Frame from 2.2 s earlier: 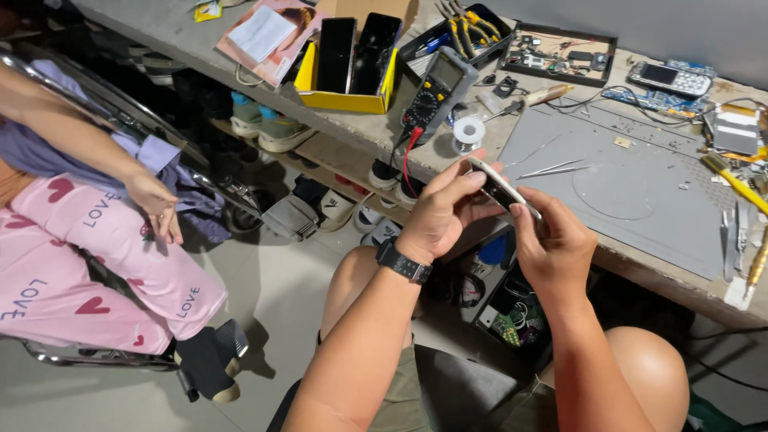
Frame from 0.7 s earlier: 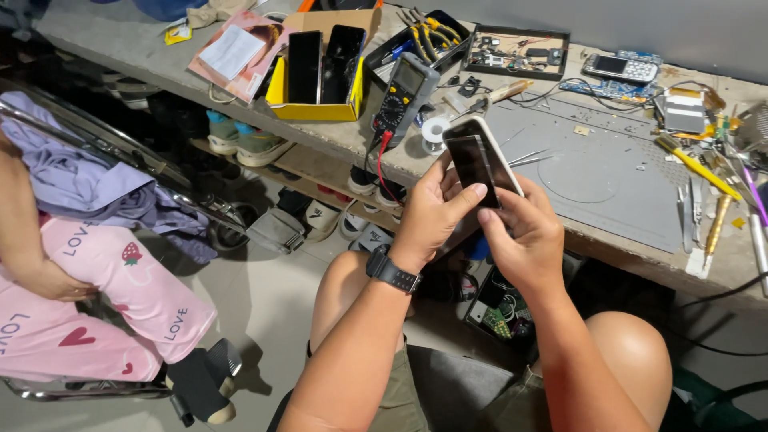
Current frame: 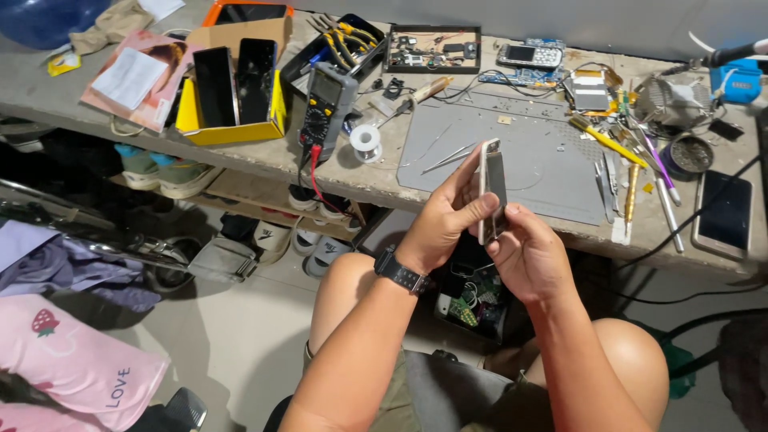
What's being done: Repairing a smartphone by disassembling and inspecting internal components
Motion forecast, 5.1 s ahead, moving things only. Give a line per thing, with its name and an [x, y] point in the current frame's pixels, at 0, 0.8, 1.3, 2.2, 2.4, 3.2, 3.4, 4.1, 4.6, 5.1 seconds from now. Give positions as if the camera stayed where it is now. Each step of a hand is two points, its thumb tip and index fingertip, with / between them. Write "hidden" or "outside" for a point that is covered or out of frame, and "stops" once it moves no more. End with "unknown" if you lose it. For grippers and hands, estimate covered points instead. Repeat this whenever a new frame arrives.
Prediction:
white smartphone body: [488, 191] [514, 190] [515, 196] [569, 198] [553, 190] [501, 164] [499, 158] [554, 159] [574, 164] [585, 173]
phone display panel: [496, 192] hidden hidden hidden hidden [503, 165] [500, 158] hidden hidden hidden
left hand: [496, 198]/[482, 149] [531, 221]/[491, 157] [508, 225]/[498, 163] [553, 206]/[578, 176] [529, 218]/[558, 158] [496, 133]/[526, 150] [491, 124]/[522, 145] [476, 128]/[537, 149] [502, 171]/[502, 156] [496, 166]/[508, 147]
right hand: [506, 207]/[495, 210] [506, 221]/[496, 217] [537, 203]/[542, 198] [557, 214]/[556, 213] [561, 203]/[565, 200] [527, 189]/[530, 178] [526, 190]/[531, 176] [558, 199]/[565, 173] [576, 201]/[585, 180] [589, 207]/[595, 189]

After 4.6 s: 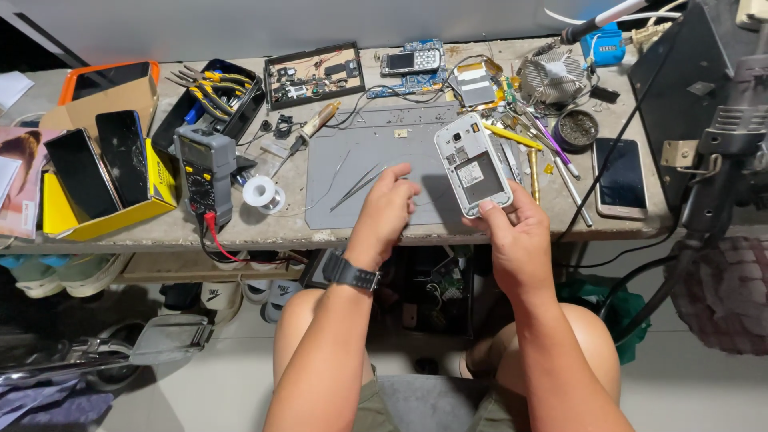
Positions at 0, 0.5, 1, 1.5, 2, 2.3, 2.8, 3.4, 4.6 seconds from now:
white smartphone body: [473, 166] [485, 173] [487, 176] [483, 176] [481, 177] [481, 177] [471, 176] [450, 177] [465, 176]
small round black phone part: [408, 189] [404, 185] [400, 182] [398, 182] [397, 182] [392, 183] [383, 185] [370, 186] hidden
left hand: [410, 187]/[410, 168] [403, 182]/[410, 160] [387, 174]/[404, 164] [398, 186]/[388, 156] [398, 186]/[386, 147] [404, 181]/[407, 160] [379, 186]/[381, 173] [369, 186]/[371, 171] [360, 135]/[353, 124]
right hand: [484, 202]/[487, 178] [496, 206]/[498, 185] [497, 205]/[500, 184] [493, 207]/[497, 185] [492, 208]/[496, 185] [493, 209]/[497, 185] [483, 210]/[486, 186] [463, 208]/[465, 184] [478, 209]/[480, 186]

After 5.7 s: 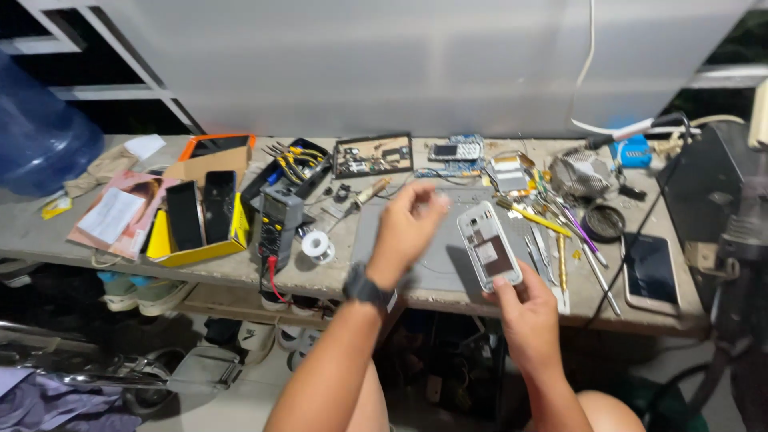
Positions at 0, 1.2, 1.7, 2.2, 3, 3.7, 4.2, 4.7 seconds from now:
white smartphone body: [490, 247] [453, 266] [436, 264] [436, 269] [428, 262] [420, 255] [425, 254] [427, 255]
phone display panel: hidden hidden [445, 259] [460, 262] [490, 258] [488, 260] [494, 263] [494, 263]
left hand: [443, 198]/[432, 185] [454, 268]/[451, 270] [435, 264]/[441, 263] [436, 272]/[442, 262] [414, 263]/[436, 252] [403, 241]/[436, 243] [407, 238]/[441, 241] [407, 239]/[444, 242]
right hand: [497, 278]/[497, 260] [457, 301]/[459, 268] [465, 296]/[461, 258] [469, 284]/[465, 263] [505, 277]/[516, 255] [513, 281]/[516, 258] [518, 283]/[522, 260] [520, 284]/[523, 261]

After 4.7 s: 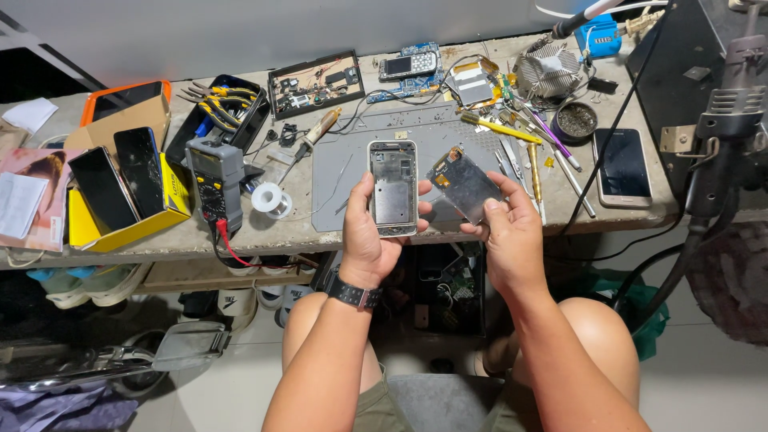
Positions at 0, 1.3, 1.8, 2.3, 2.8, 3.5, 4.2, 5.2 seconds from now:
white smartphone body: [394, 188] [373, 189] [380, 190] [401, 194] [402, 194] [358, 192] [264, 230] [225, 290]
phone display panel: [466, 186] [446, 188] [485, 199] [725, 340] hidden hidden hidden hidden
left hand: [369, 174]/[409, 171] [348, 177]/[388, 173] [356, 179]/[393, 171] [380, 184]/[416, 180] [381, 184]/[418, 178] [327, 187]/[377, 175] [256, 225]/[262, 217] [185, 296]/[193, 276]
right hand: [494, 202]/[495, 178] [468, 199]/[472, 176] [512, 199]/[511, 174] [748, 327]/[755, 319] [612, 305]/[620, 310] [583, 344]/[576, 331] [285, 241]/[278, 226] [239, 266]/[228, 261]

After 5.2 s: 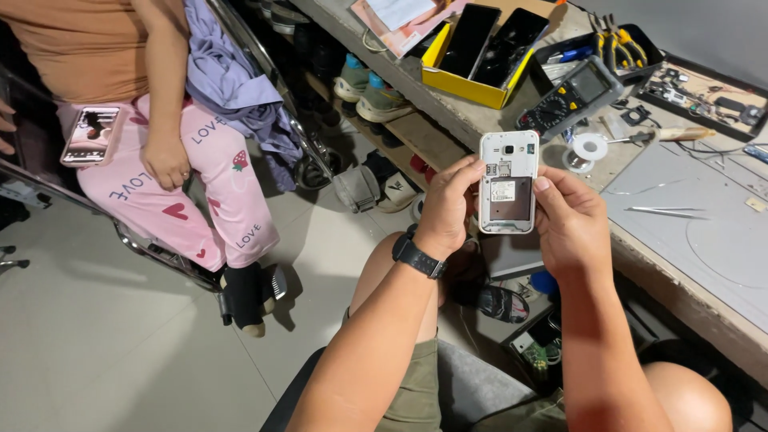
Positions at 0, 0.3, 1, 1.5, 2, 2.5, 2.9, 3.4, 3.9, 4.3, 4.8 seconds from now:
white smartphone body: [508, 182] [527, 186] [558, 195] [613, 207] [664, 248] [730, 249] [721, 280] [722, 280] [718, 279] [693, 253] [692, 252]
left hand: [489, 161]/[499, 153] [508, 165]/[517, 155] [527, 177]/[536, 174] [598, 194]/[605, 185] [646, 205]/[695, 245] [748, 277]/[731, 219] [705, 305]/[764, 264] [716, 307]/[764, 260] [706, 311]/[755, 263] [691, 276]/[726, 237] [688, 275]/[725, 240]
right hand: [537, 176]/[527, 165] [561, 182]/[550, 171] [595, 193]/[584, 179] [653, 208]/[642, 195] [687, 279]/[694, 262] outside outside outside outside outside outside

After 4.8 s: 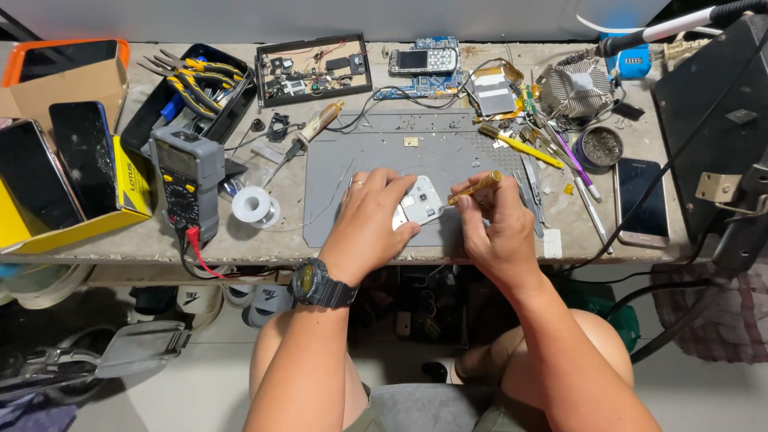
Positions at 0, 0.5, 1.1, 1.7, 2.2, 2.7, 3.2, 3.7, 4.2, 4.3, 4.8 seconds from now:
gold precision screwdriver: [472, 190] [468, 188] [450, 193] [452, 187] [452, 183] [453, 188] [460, 180] [466, 179] [476, 168] [478, 169] [490, 165]
left hand: [413, 230]/[412, 181] [411, 230]/[412, 181] [439, 210]/[443, 205] [441, 210]/[434, 204] [438, 210]/[433, 210] [437, 202]/[433, 210] [439, 208]/[432, 203] [429, 218]/[432, 199] [432, 217]/[432, 201] [433, 212]/[433, 202] [439, 202]/[439, 210]
right hand: [468, 195]/[475, 182] [463, 194]/[470, 181] [444, 194]/[451, 161] [441, 188]/[443, 164] [448, 191]/[448, 160] [442, 197]/[448, 161] [446, 200]/[441, 180] [440, 198]/[447, 176] [454, 193]/[461, 162] [458, 192]/[465, 162] [474, 192]/[478, 163]

